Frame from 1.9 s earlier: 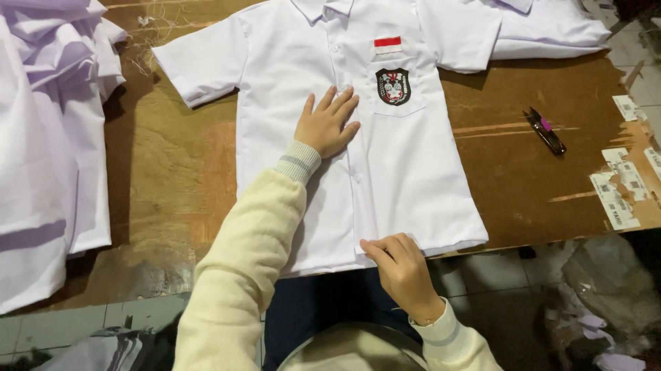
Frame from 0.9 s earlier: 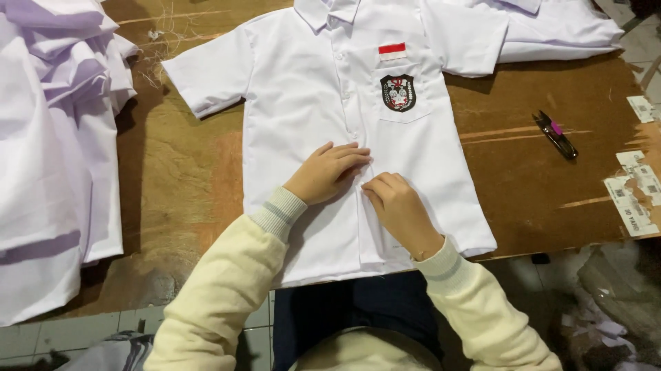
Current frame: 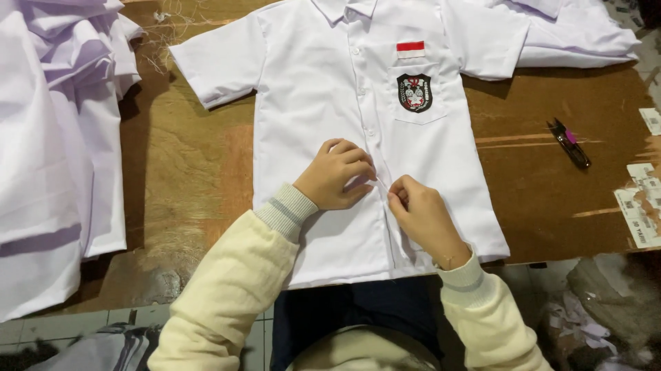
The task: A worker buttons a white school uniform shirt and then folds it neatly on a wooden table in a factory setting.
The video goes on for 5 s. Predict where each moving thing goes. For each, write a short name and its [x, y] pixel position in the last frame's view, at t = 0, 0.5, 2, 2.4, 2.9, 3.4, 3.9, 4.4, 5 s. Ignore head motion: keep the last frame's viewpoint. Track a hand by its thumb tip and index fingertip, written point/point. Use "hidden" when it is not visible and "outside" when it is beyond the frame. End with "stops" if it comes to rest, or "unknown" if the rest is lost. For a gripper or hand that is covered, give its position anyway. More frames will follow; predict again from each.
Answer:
left hand: [371, 187]/[367, 180] [365, 185]/[369, 177] [363, 114]/[361, 91] [355, 101]/[360, 83] [358, 108]/[359, 83] [382, 103]/[378, 80] [382, 103]/[379, 78] [357, 98]/[364, 80] [353, 110]/[354, 85]
right hand: [391, 196]/[393, 196] [381, 209]/[380, 200] [493, 266]/[484, 251] [456, 268]/[460, 247] [370, 296]/[373, 253] [353, 228]/[368, 185] [350, 247]/[367, 197] [372, 274]/[369, 259] [376, 268]/[372, 272]

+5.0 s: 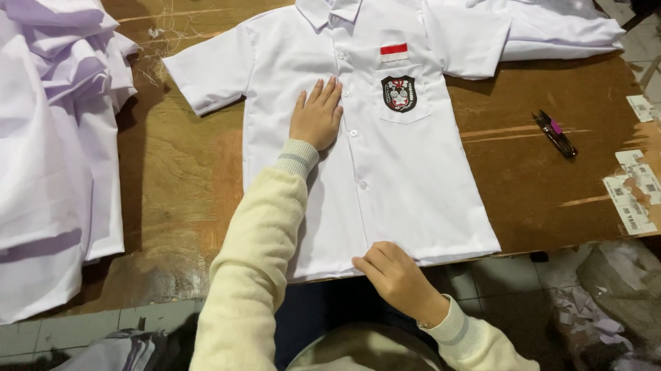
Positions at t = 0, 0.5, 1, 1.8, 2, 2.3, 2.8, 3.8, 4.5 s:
left hand: [340, 107]/[340, 83] [339, 108]/[339, 84] [339, 106]/[341, 81] [357, 93]/[358, 69] [357, 92]/[359, 67] [355, 90]/[359, 66] [355, 89]/[358, 66] [332, 39]/[329, 50] [334, 33]/[335, 36]
right hand: [362, 257]/[358, 261] [381, 255]/[379, 257] [384, 255]/[381, 263] [356, 246]/[360, 205] [358, 254]/[360, 214] [387, 253]/[370, 232] [386, 254]/[380, 261] [378, 263]/[378, 259] [387, 252]/[386, 258]

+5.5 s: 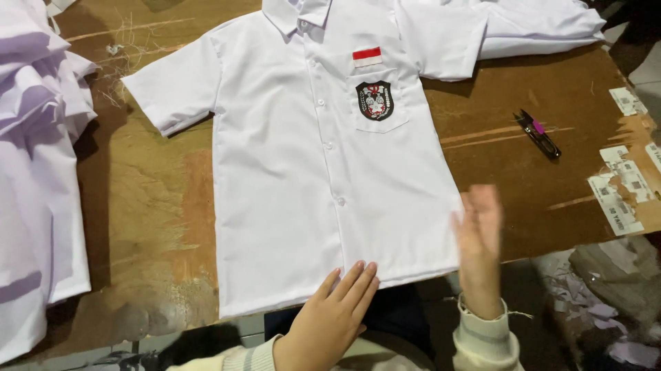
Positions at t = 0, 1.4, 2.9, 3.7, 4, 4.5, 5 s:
left hand: [364, 324]/[378, 279] [447, 319]/[455, 320] [411, 323]/[414, 275] [283, 273]/[268, 242] [284, 282]/[269, 243] [274, 191]/[270, 160] [260, 134]/[247, 109]
right hand: [469, 212]/[481, 189] [466, 143]/[460, 132] [379, 132]/[384, 106] [349, 303]/[330, 260] [342, 314]/[331, 260] [330, 305]/[317, 252] [324, 275]/[319, 226]

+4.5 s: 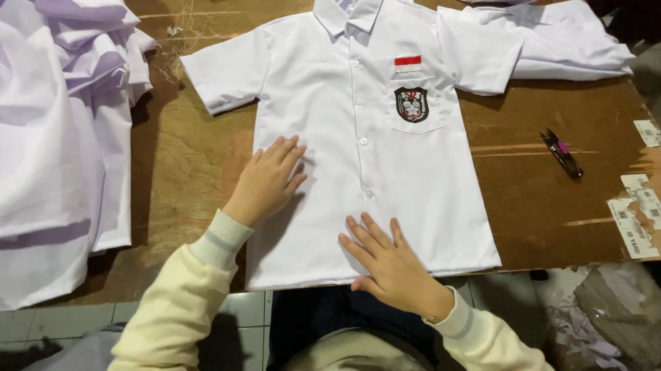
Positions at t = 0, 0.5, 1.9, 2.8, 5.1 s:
white short-sleeved uniform shirt with flag and crest patches: [364, 141] [364, 141] [365, 144] [361, 149] [356, 163]
left hand: [304, 175]/[304, 146] [294, 124]/[285, 99] [256, 17]/[253, 19] [269, 27]/[256, 21] outside/[367, 1]
right hand: [346, 287]/[340, 235] [343, 259]/[343, 212] [342, 262]/[341, 214] [338, 241]/[341, 210] unknown

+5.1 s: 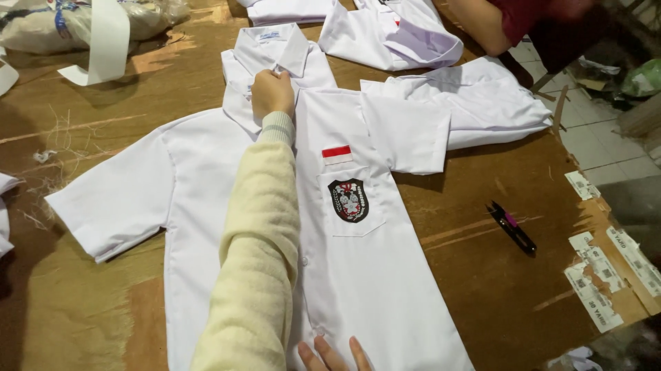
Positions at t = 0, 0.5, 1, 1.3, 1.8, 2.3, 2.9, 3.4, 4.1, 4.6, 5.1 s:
white short-sleeved uniform shirt with flag and crest patches: [304, 256] [305, 259] [304, 266] [304, 266] [300, 273] [303, 274] [301, 280] [301, 276] [299, 274] [297, 270] [302, 268]
left hand: [282, 75]/[284, 83] [267, 75]/[266, 68] [290, 182]/[281, 149] [289, 177]/[281, 144] [325, 297]/[328, 275] outside/[334, 310] outside/[334, 316] [314, 334]/[316, 318] [321, 322]/[320, 312] [318, 332]/[318, 322] [314, 338]/[315, 333]

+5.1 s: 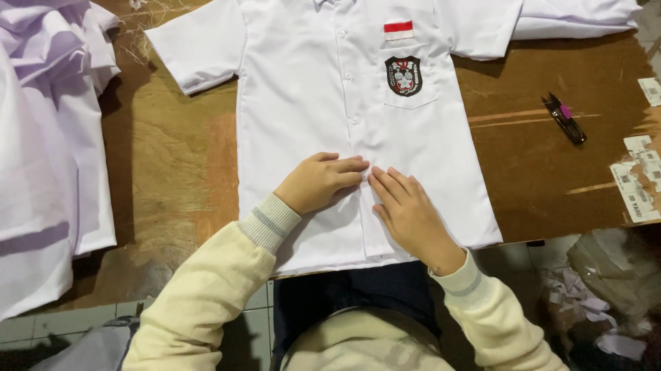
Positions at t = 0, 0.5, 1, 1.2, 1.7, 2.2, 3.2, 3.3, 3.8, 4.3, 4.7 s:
left hand: [358, 186]/[359, 183] [352, 188]/[358, 184] [364, 187]/[363, 163] [362, 189]/[364, 151] [361, 198]/[365, 149] [349, 136]/[356, 127] [363, 149]/[359, 98] [363, 151]/[359, 98] [341, 85]/[346, 77] [354, 95]/[349, 66] [352, 100]/[348, 63]
right hand: [373, 205]/[368, 177] [377, 204]/[366, 185] [378, 211]/[360, 197] [379, 213]/[359, 197] [376, 213]/[361, 190] [388, 167]/[377, 152] [368, 134]/[355, 134] [367, 134]/[350, 134] [370, 128]/[359, 116] [367, 96]/[353, 91] [362, 95]/[345, 88]

